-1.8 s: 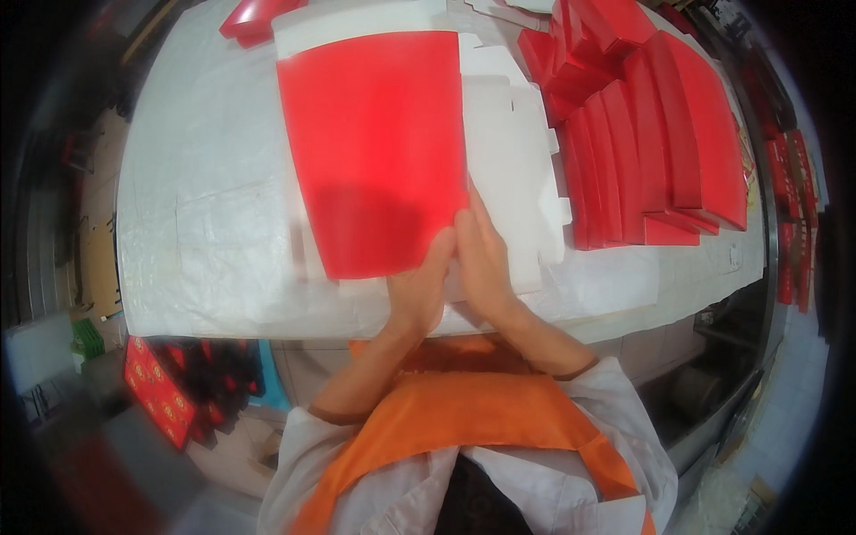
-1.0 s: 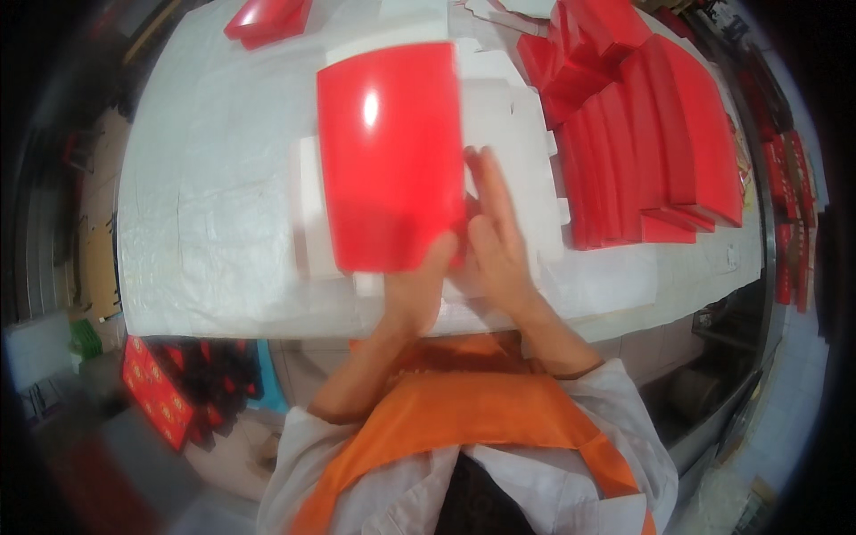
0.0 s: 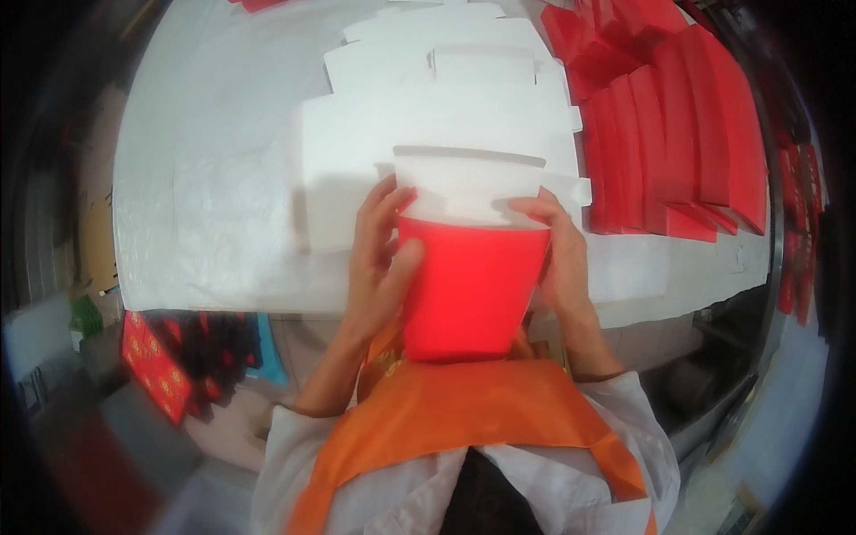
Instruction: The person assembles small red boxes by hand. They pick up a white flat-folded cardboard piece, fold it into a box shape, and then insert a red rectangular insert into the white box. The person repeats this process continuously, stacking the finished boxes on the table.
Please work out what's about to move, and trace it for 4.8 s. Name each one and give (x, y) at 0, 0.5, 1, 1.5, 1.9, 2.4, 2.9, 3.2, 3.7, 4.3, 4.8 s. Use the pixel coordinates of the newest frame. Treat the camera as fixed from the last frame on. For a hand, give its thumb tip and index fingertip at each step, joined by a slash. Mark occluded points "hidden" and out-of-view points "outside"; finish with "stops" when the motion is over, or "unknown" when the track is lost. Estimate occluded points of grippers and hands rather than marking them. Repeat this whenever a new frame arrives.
red cardboard box: (471, 281) (462, 290) (461, 286) (457, 288) (460, 289) (452, 291) (360, 147) (370, 143) (356, 160) (397, 167) (416, 231)
small sealed food packet: hidden hidden hidden hidden hidden hidden (730, 132) (730, 132) (719, 119) (741, 351) (452, 116)
left hand: (412, 239)/(404, 197) (406, 244)/(401, 238) (423, 233)/(415, 211) (407, 240)/(417, 225) (407, 235)/(416, 229) (412, 256)/(394, 241) (286, 132)/(282, 116) (307, 149)/(311, 148) (297, 171)/(292, 164) (312, 176)/(295, 143) (355, 281)/(337, 273)
right hand: (544, 215)/(515, 201) (518, 224)/(515, 215) (517, 219)/(511, 205) (520, 222)/(509, 219) (526, 219)/(511, 221) (490, 278)/(505, 223) (756, 257)/(758, 243) (701, 150)/(713, 147) (701, 121)/(714, 118) (743, 340)/(737, 297) (480, 132)/(475, 112)

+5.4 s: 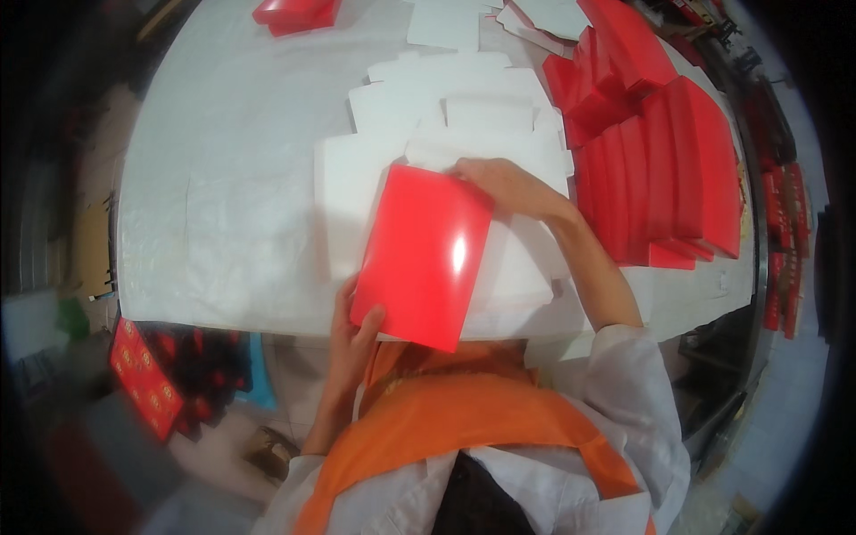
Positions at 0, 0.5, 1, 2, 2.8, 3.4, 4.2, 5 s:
red cardboard box: (423, 257) (459, 320) (463, 337) (462, 328) (589, 268) outside (645, 35) (645, 35)
red cardboard box with white inside: (439, 214) (439, 214) (439, 214) (439, 214) (439, 214) (439, 214) (439, 214) (444, 186)
left hand: (380, 306)/(362, 272) (433, 374)/(402, 311) (409, 293)/(412, 284) (420, 278)/(423, 278) (519, 345)/(513, 244) outside (577, 36)/(536, 9) (341, 187)/(317, 160)
right hand: (469, 169)/(457, 172) (513, 261)/(511, 222) (525, 291)/(524, 276) (516, 275)/(502, 275) (683, 236)/(700, 201) (752, 105)/(736, 92) (763, 176)/(748, 152) (466, 218)/(466, 184)

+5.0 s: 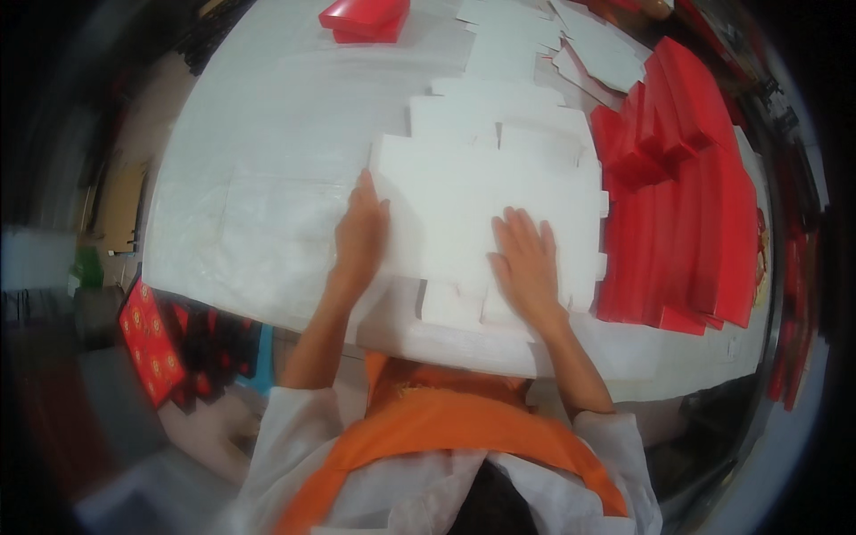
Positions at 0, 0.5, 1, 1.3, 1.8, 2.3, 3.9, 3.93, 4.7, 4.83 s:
red cardboard box with white inside: (481, 221) (484, 222) (491, 214) (451, 178) (484, 262) (487, 315) (485, 322) (484, 323) (482, 160) (485, 154)
left hand: (383, 203)/(364, 173) (385, 204)/(373, 175) (401, 180)/(394, 178) (282, 185)/(276, 164) (350, 284)/(362, 225) (462, 285)/(456, 260) (470, 274)/(464, 276) (469, 271)/(465, 272) (481, 259)/(478, 237) (494, 281)/(487, 255)
right hand: (497, 254)/(502, 222) (499, 254)/(503, 221) (502, 253)/(507, 221) (587, 239)/(621, 210) (574, 241)/(566, 233) (543, 277)/(521, 254) (524, 308)/(503, 275) (527, 308)/(505, 273) (537, 248)/(554, 210) (529, 242)/(548, 206)

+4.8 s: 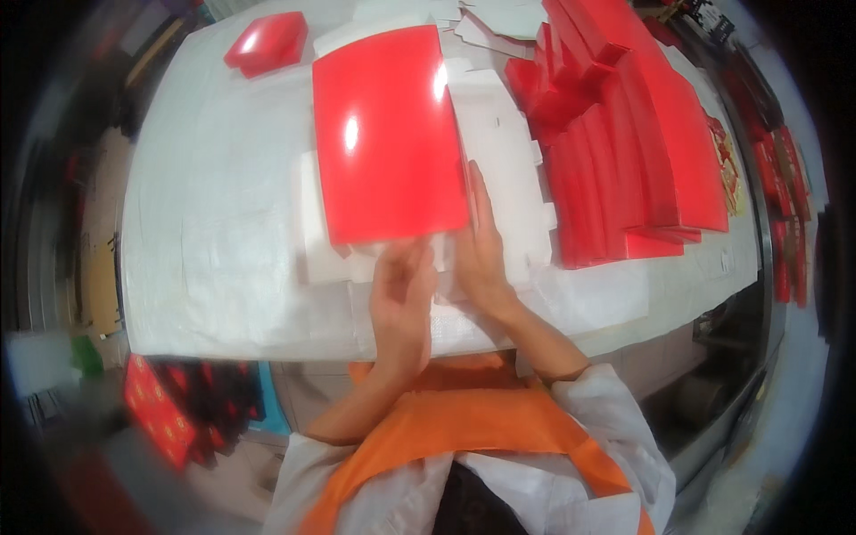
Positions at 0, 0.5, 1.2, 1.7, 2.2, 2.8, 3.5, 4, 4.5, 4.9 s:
red cardboard box with white inside: (391, 138) (377, 165) (377, 160) (370, 173) (375, 168) (383, 169) (475, 298) (454, 333) stops
left hand: (426, 258)/(415, 234) (422, 229)/(400, 201) (418, 223)/(400, 201) (427, 237)/(427, 221) (422, 237)/(420, 211) (434, 239)/(430, 209) (377, 346)/(384, 337) (400, 281)/(405, 286) (405, 288)/(395, 280) (419, 280)/(416, 269)
right hand: (459, 209)/(472, 169) (444, 225)/(447, 176) (452, 211)/(453, 174) (445, 233)/(450, 184) (444, 254)/(452, 196) (453, 254)/(463, 199) (528, 248)/(565, 191) (497, 277)/(477, 271) (497, 269)/(501, 254) (499, 255)/(495, 251)

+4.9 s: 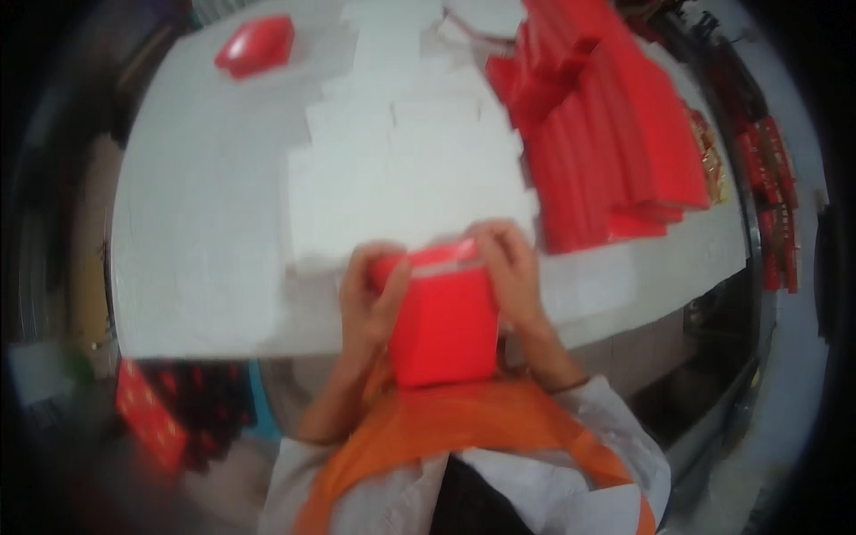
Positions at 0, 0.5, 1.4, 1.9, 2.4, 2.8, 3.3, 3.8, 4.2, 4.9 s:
red cardboard box with white inside: (441, 314) (443, 316) (441, 318) (436, 323) (340, 195) (337, 201) (365, 192) (375, 272) (388, 276) (384, 284)
yellow sealed food packet: hidden hidden hidden hidden (701, 134) (679, 131) (756, 225) (497, 162) (420, 127) hidden
left hand: (399, 269)/(396, 258) (386, 267)/(396, 260) (382, 266)/(394, 264) (408, 299)/(397, 256) (271, 185)/(277, 179) (290, 199)/(293, 200) (304, 203)/(280, 180) (338, 325)/(318, 314) (355, 340)/(331, 329) (379, 337)/(335, 281)
right hand: (479, 240)/(474, 237) (482, 240)/(465, 242) (486, 237)/(454, 249) (458, 278)/(447, 264) (687, 205)/(689, 195) (684, 157)/(688, 150) (760, 260)/(758, 240) (561, 146)/(552, 137) (431, 86)/(428, 92) (431, 202)/(419, 207)

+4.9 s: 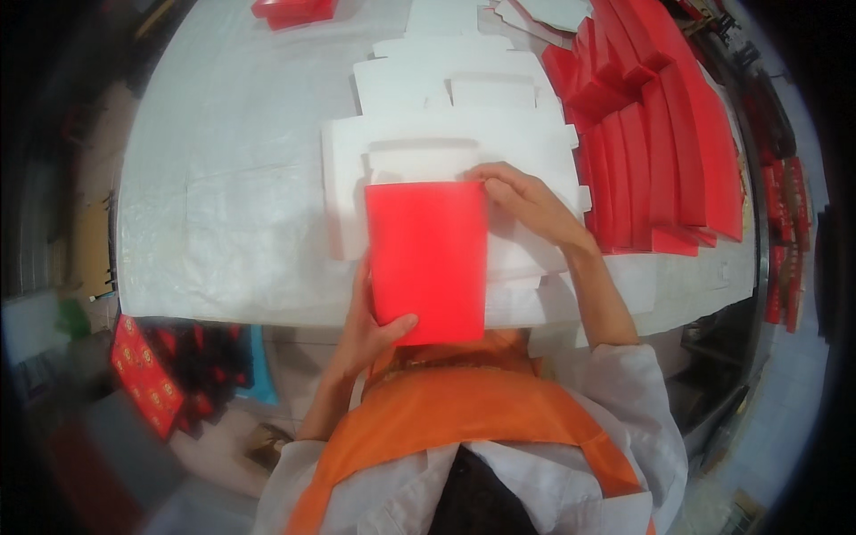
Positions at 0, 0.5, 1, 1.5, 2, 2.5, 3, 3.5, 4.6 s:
red cardboard box with white inside: (427, 262) (456, 325) (457, 315) (458, 310) (459, 312) (455, 315) (561, 264) (691, 10) (666, 16)
left hand: (413, 315)/(373, 252) (416, 312)/(404, 276) (414, 277)/(382, 262) (423, 271)/(420, 257) (417, 270)/(424, 264) (396, 276)/(398, 272) (489, 363)/(480, 285) (675, 6)/outside (355, 201)/(328, 175)
right hand: (488, 185)/(471, 188) (508, 266)/(491, 276) (507, 266)/(501, 240) (507, 248)/(493, 243) (513, 245)/(497, 244) (502, 268)/(490, 265) (665, 260)/(686, 205) (783, 146)/(769, 125) (458, 215)/(461, 172)

